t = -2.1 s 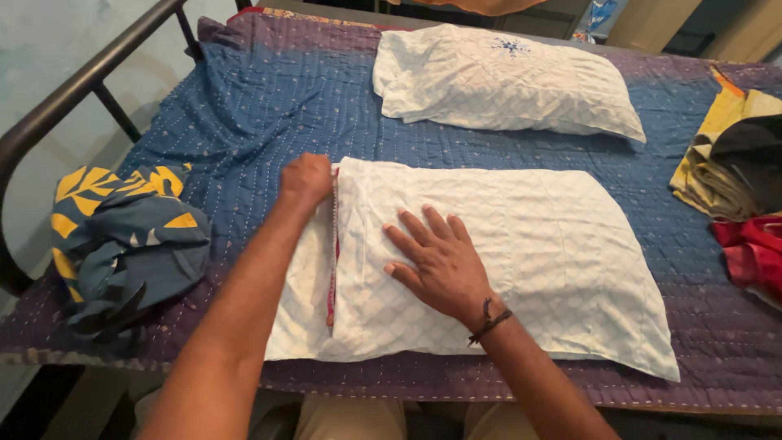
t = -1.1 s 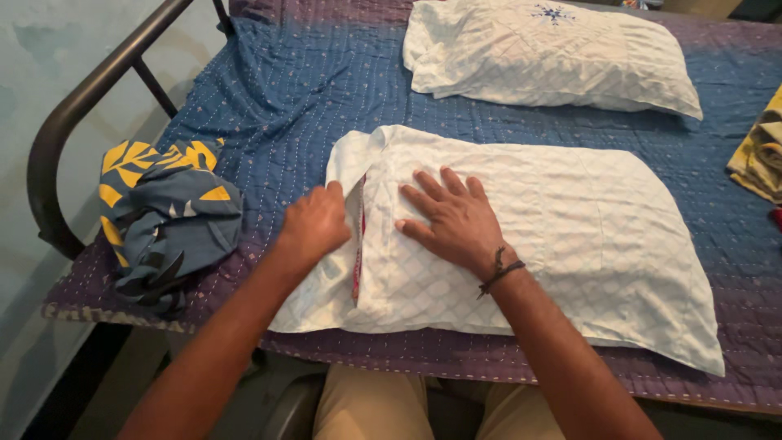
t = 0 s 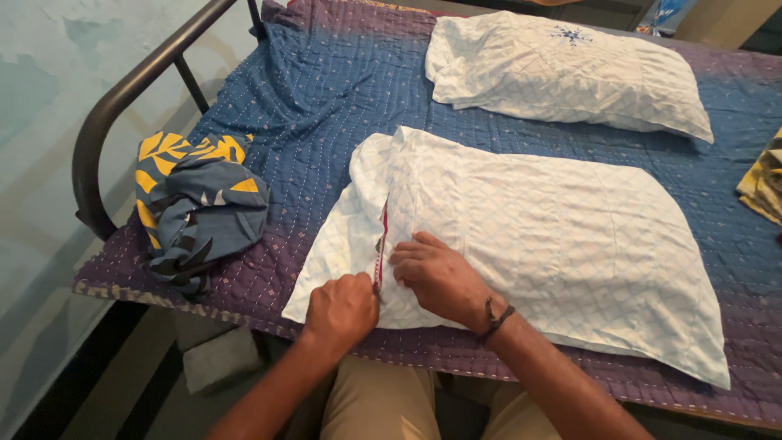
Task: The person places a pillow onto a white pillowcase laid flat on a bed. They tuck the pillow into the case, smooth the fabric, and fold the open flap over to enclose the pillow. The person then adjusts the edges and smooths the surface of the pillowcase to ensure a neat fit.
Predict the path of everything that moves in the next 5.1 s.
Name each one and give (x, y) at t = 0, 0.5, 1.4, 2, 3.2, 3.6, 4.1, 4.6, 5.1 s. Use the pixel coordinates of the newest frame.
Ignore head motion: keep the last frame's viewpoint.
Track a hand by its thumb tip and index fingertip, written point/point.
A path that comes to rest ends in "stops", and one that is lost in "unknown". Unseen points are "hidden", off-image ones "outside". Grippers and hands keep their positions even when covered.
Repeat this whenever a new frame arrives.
left hand: (367, 292)/(360, 295) (383, 310)/(378, 298) (389, 204)/(379, 212) (496, 205)/(488, 174) (478, 173)/(466, 155) (481, 172)/(468, 150) (486, 178)/(471, 157) (504, 263)/(505, 213) (479, 242)/(482, 205)
right hand: (404, 281)/(402, 281) (402, 286)/(398, 287) (505, 251)/(506, 235) (503, 213)/(510, 188) (520, 191)/(518, 168) (554, 217)/(558, 188) (575, 233)/(584, 204) (529, 246)/(537, 211) (533, 232)/(544, 197)

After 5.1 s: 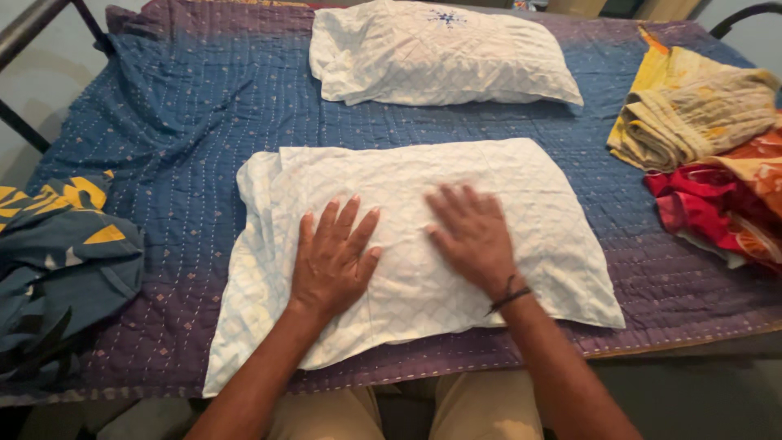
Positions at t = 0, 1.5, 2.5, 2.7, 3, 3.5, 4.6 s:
pillow in white checked pillowcase: (415, 242) (415, 242) (415, 242) (418, 250) (413, 245) (518, 240) (489, 246)
left hand: (376, 251)/(372, 212) (420, 169)/(404, 151) (320, 221)/(291, 190) (301, 231)/(262, 220) (320, 234)/(286, 243) (420, 224)/(389, 222) (279, 160)/(274, 159)
right hand: (429, 228)/(433, 190) (460, 163)/(463, 148) (520, 194)/(542, 174) (540, 199)/(561, 195) (550, 193)/(552, 207) (652, 198)/(648, 212) (398, 215)/(402, 184)

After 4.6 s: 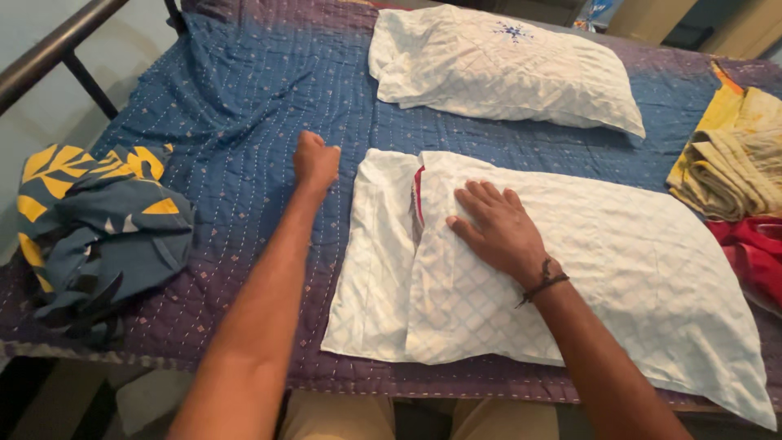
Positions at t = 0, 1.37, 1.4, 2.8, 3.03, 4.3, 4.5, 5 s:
left hand: (335, 153)/(331, 152) (401, 262)/(395, 234) (403, 272)/(395, 240) (401, 328)/(410, 307) (401, 311)/(403, 281) (375, 235)/(364, 221) (356, 199)/(343, 189) (379, 159)/(369, 160)
right hand: (451, 223)/(459, 192) (413, 220)/(404, 203) (408, 224)/(399, 209) (441, 245)/(426, 233) (441, 243)/(428, 231) (426, 254)/(416, 236) (387, 267)/(381, 241) (349, 268)/(360, 227)

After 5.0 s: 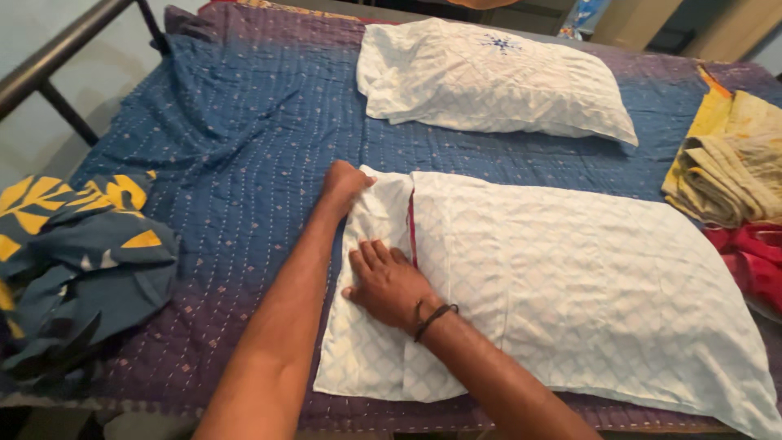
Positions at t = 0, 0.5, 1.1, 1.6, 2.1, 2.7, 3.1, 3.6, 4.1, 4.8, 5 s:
left hand: (372, 176)/(362, 177) (360, 158)/(353, 156) (402, 208)/(403, 176) (408, 238)/(410, 213) (416, 268)/(416, 239) (410, 291)/(410, 256) (411, 311)/(414, 273) (403, 350)/(389, 293) (401, 343)/(396, 295) (400, 278)/(388, 241) (396, 255)/(387, 223)
right hand: (345, 294)/(355, 250) (345, 261)/(396, 224) (343, 281)/(362, 244) (346, 300)/(368, 257) (343, 376)/(375, 306) (352, 425)/(364, 349) (377, 422)/(372, 378) (487, 365)/(487, 353) (508, 307)/(514, 275) (507, 276)/(512, 246) (505, 268)/(511, 238)

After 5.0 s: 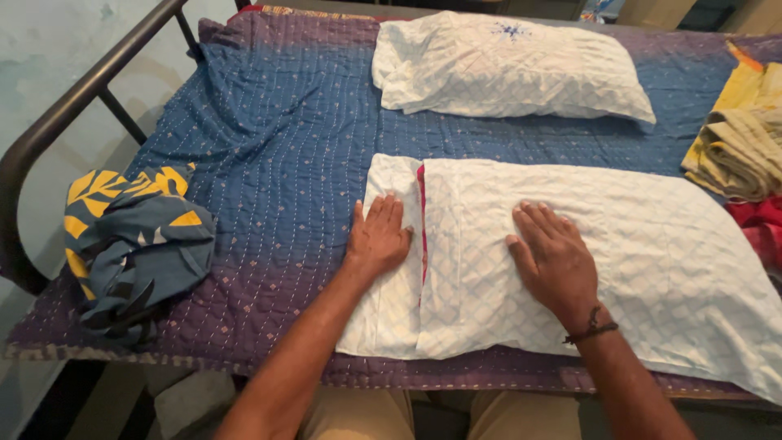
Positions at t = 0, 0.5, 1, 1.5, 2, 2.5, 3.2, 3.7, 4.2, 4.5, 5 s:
left hand: (408, 233)/(399, 204) (410, 206)/(404, 179) (407, 187)/(408, 167) (415, 178)/(413, 160) (413, 202)/(407, 176) (413, 240)/(409, 210) (409, 257)/(387, 223) (408, 308)/(390, 263) (399, 286)/(378, 250) (405, 284)/(382, 248) (409, 253)/(377, 220)
right hand: (509, 237)/(515, 210) (495, 206)/(497, 185) (489, 202)/(493, 179) (490, 200)/(498, 174) stops

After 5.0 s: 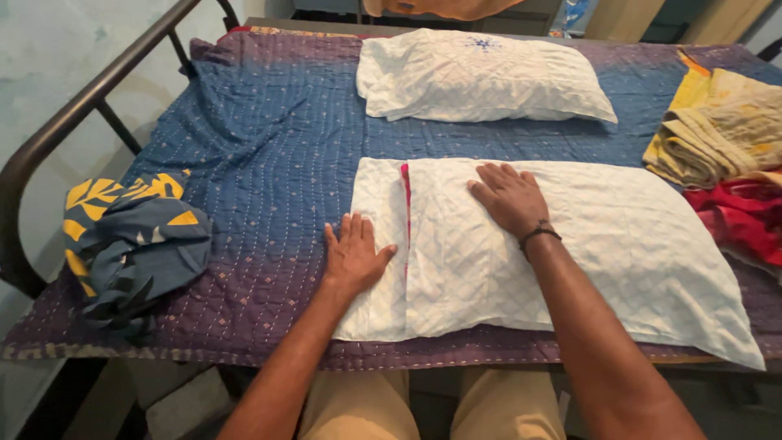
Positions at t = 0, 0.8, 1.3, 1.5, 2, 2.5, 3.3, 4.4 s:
left hand: (395, 246)/(365, 217) (399, 228)/(377, 200) (402, 211)/(394, 186) (401, 213)/(396, 190) (399, 182)/(398, 164) (400, 195)/(396, 177) (403, 234)/(400, 211) (406, 313)/(405, 268)
right hand: (475, 194)/(477, 176) (476, 194)/(478, 175) (475, 192)/(482, 172) (474, 191)/(481, 172) (474, 187)/(482, 169) (475, 187)/(483, 168) (475, 196)/(482, 172) (470, 213)/(477, 181)

